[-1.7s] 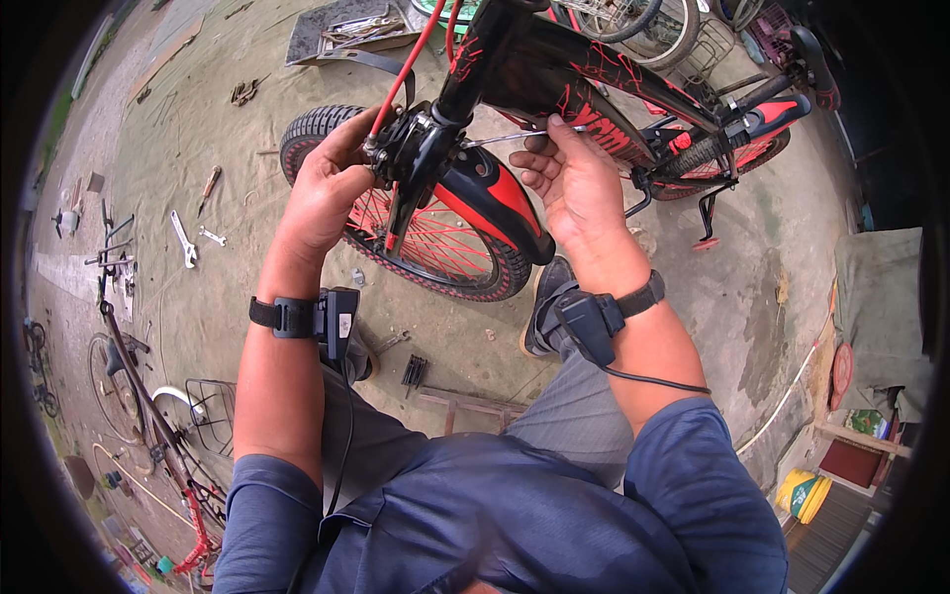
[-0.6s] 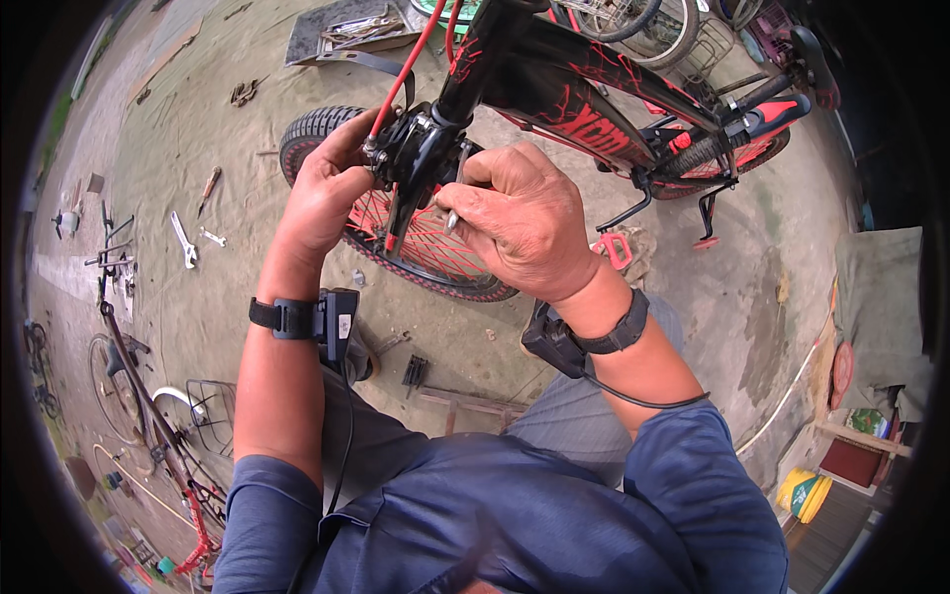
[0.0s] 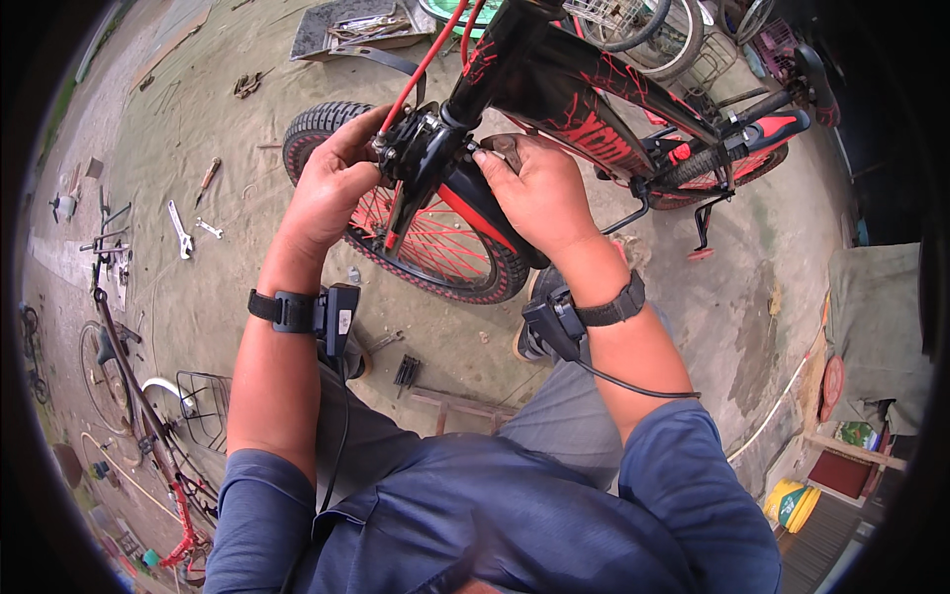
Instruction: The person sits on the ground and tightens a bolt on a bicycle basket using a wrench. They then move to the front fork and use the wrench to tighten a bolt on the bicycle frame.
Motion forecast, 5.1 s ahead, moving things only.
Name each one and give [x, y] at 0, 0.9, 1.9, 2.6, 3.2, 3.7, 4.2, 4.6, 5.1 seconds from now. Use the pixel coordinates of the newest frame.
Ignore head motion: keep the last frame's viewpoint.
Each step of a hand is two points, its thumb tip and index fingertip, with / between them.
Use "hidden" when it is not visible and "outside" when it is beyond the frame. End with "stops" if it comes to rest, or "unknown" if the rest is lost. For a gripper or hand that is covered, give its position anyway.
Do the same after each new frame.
small silver wrench: [512, 153] [503, 140] [510, 135] [491, 148] [509, 133] [504, 132] [487, 147] [503, 144] [500, 135]
right hand: [479, 156]/[494, 153] [470, 151]/[483, 147] [471, 143]/[471, 145] [474, 155]/[485, 145] [474, 137]/[473, 148] [471, 141]/[470, 144] [474, 153]/[486, 147] [476, 149]/[491, 152] [469, 145]/[480, 147]

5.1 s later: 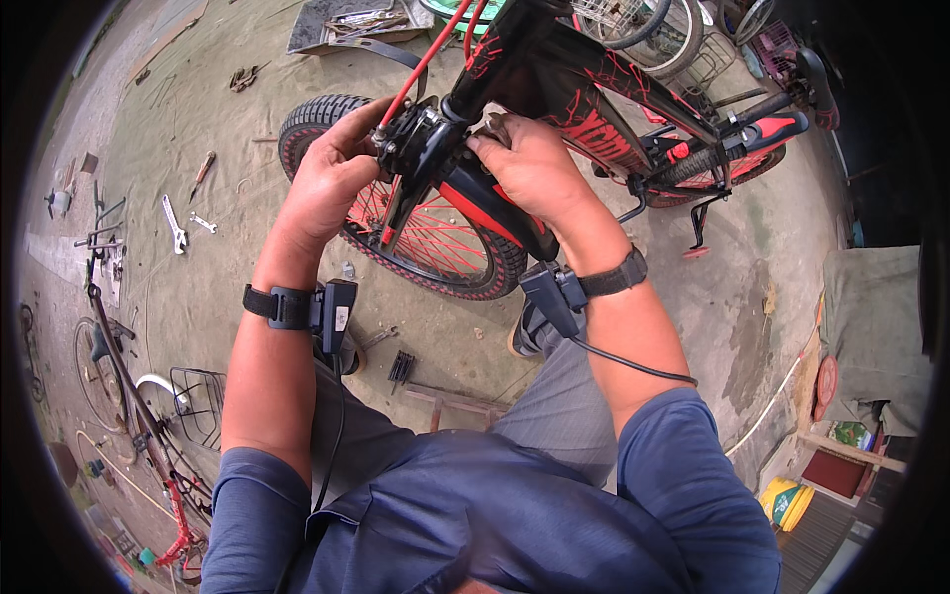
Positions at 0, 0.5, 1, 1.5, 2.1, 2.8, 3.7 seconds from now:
small silver wrench: [499, 131] [481, 144] [565, 155] [553, 143] [531, 143] [434, 224] [525, 145]
right hand: [468, 140]/[479, 142] [473, 149]/[484, 142] [570, 109]/[546, 147] [552, 133]/[542, 137] [527, 132]/[518, 134] [429, 246]/[432, 235] [554, 133]/[527, 142]

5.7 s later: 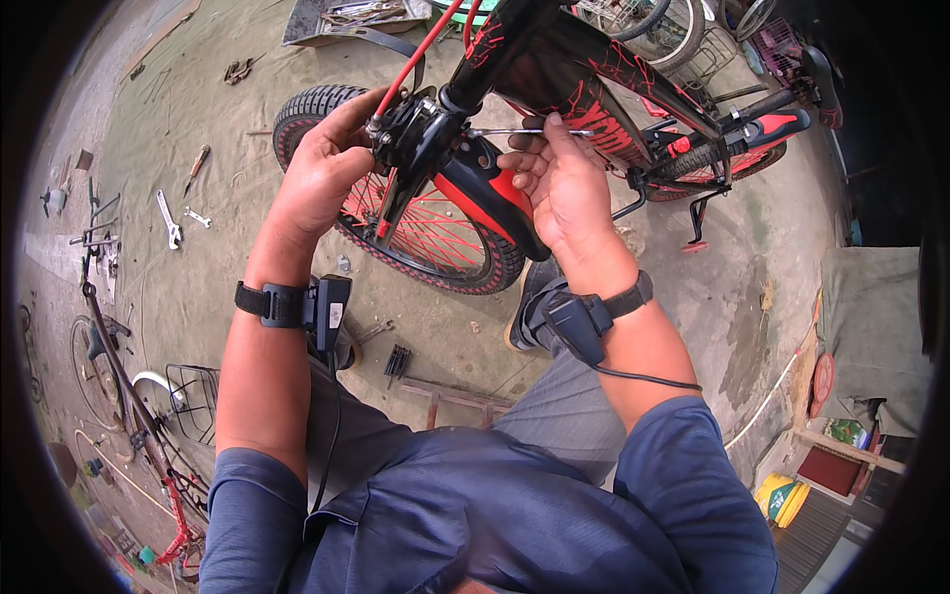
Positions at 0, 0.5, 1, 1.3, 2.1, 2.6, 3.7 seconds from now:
small silver wrench: [527, 132] [440, 202] [546, 129] [531, 134] [456, 192] [547, 124] [531, 129]
right hand: [551, 115]/[526, 128] [443, 235]/[438, 222] [578, 112]/[555, 122] [564, 119]/[544, 128] [456, 217]/[457, 209] [566, 109]/[551, 120] [546, 121]/[535, 127]

